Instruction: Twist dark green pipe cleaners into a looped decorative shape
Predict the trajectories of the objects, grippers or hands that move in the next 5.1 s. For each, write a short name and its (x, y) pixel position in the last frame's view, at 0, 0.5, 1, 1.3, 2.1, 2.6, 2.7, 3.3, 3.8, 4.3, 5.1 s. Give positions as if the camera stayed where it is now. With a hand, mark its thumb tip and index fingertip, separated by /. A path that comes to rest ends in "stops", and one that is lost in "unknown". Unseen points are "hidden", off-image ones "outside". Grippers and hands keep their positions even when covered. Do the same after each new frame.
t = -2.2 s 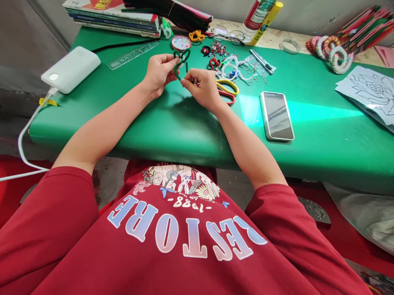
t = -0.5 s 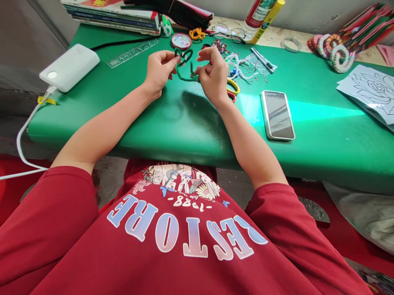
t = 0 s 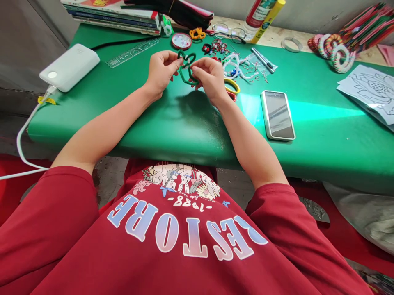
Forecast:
dark green pipe cleaner: (186, 65) (187, 67) (187, 69) (187, 70) (187, 76) (191, 78) (191, 78) (191, 79) (196, 75) (196, 69) (188, 68)
left hand: (189, 53)/(174, 65) (188, 58)/(179, 65) (189, 60)/(178, 67) (194, 61)/(181, 70) (186, 72)/(177, 71) (201, 64)/(182, 71) (201, 64)/(182, 70) (195, 68)/(182, 71) (193, 78)/(186, 78) (199, 66)/(182, 71) (200, 53)/(182, 64)
right hand: (177, 57)/(190, 69) (183, 75)/(189, 75) (173, 72)/(190, 73) (186, 76)/(186, 72) (179, 73)/(192, 69) (192, 73)/(189, 69) (194, 74)/(186, 70) (188, 54)/(184, 70) (191, 29)/(193, 46) (197, 24)/(193, 49) (178, 68)/(189, 79)

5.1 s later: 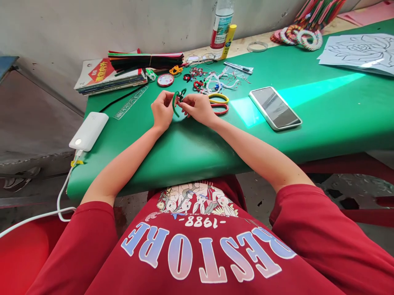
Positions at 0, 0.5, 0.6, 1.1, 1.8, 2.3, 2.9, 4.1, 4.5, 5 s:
dark green pipe cleaner: (178, 100) (179, 103) (178, 102) (183, 103) (186, 106) (184, 100) (183, 98) stops
left hand: (184, 87)/(172, 99) (187, 92)/(172, 102) (186, 91)/(172, 102) (183, 96)/(178, 103) (181, 100)/(182, 105) (191, 91)/(178, 99) (191, 92)/(178, 98) (186, 92)/(173, 100) (182, 93)/(171, 98) (186, 89)/(170, 98)
right hand: (170, 103)/(181, 108) (170, 108)/(183, 109) (173, 107)/(184, 107) (178, 101)/(186, 99) (181, 109)/(188, 100) (182, 102)/(186, 99) (179, 103)/(186, 100) (182, 107)/(184, 100) (179, 105)/(186, 99) (175, 102)/(185, 105)

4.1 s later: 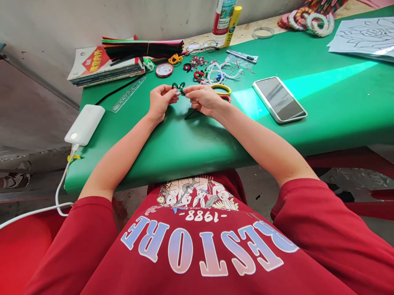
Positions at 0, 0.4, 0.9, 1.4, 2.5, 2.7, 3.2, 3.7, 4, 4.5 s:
right hand: (182, 99)/(184, 91) (179, 96)/(186, 90) (175, 93)/(185, 96) (173, 89)/(188, 93) (170, 98)/(187, 93) (170, 100)/(184, 94) (173, 99)/(183, 95) (177, 95)/(187, 94) (170, 99)/(187, 92) (178, 91)/(188, 92)

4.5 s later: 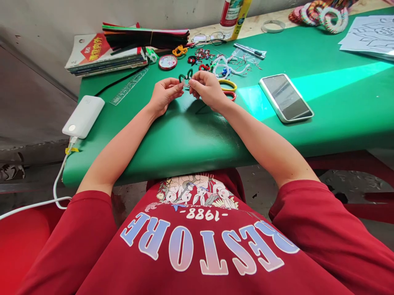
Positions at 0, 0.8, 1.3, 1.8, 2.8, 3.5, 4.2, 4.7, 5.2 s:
dark green pipe cleaner: (186, 78) (187, 80) (187, 83) (190, 89) (189, 85) (189, 87) (189, 87) (189, 88) (188, 84)
left hand: (186, 83)/(178, 84) (189, 85)/(180, 86) (193, 85)/(183, 89) (201, 90)/(186, 92) (194, 84)/(182, 89) (194, 86)/(181, 90) (195, 87)/(183, 93) (193, 89)/(183, 93) (192, 83)/(182, 94)
right hand: (182, 85)/(192, 86) (179, 88)/(194, 87) (186, 75)/(196, 84) (184, 77)/(200, 90) (186, 75)/(194, 81) (177, 80)/(194, 84) (180, 86)/(195, 83) (184, 89)/(195, 87) (181, 86)/(192, 80)

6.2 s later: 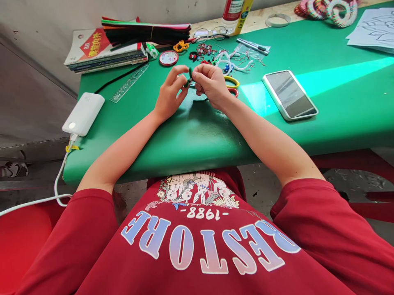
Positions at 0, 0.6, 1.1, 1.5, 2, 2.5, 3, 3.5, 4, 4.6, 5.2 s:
dark green pipe cleaner: (190, 79) (194, 84) (196, 86) (197, 88) (197, 87) (193, 85) (187, 76) (187, 84) stops
left hand: (195, 81)/(183, 88) (199, 76)/(186, 88) (199, 79)/(187, 90) (202, 78)/(189, 91) (201, 76)/(189, 89) (200, 77)/(186, 88) (191, 72)/(180, 83) (199, 72)/(180, 85) (198, 73)/(181, 86) stops
right hand: (176, 72)/(194, 77) (180, 80)/(197, 79) (184, 88)/(194, 84) (188, 90)/(194, 82) (184, 85)/(195, 81) (189, 78)/(196, 76) (186, 80)/(191, 76) (180, 74)/(197, 77) (181, 79)/(195, 81) (177, 84)/(195, 87) (177, 90)/(191, 91)

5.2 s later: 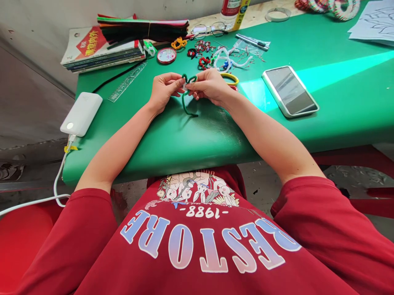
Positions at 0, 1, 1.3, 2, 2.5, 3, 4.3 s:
dark green pipe cleaner: (187, 84) (183, 77) (183, 75) (181, 69) (180, 71) (188, 78) (192, 76)
left hand: (194, 71)/(180, 82) (190, 70)/(175, 78) (187, 66)/(172, 74) (183, 61)/(172, 73) (187, 57)/(175, 74) (193, 64)/(174, 77) (189, 67)/(176, 77)
right hand: (176, 88)/(190, 88) (175, 92)/(184, 95) (172, 84)/(184, 94) (184, 53)/(207, 71) (180, 78)/(197, 90) (175, 87)/(191, 79) (180, 82)/(191, 80)

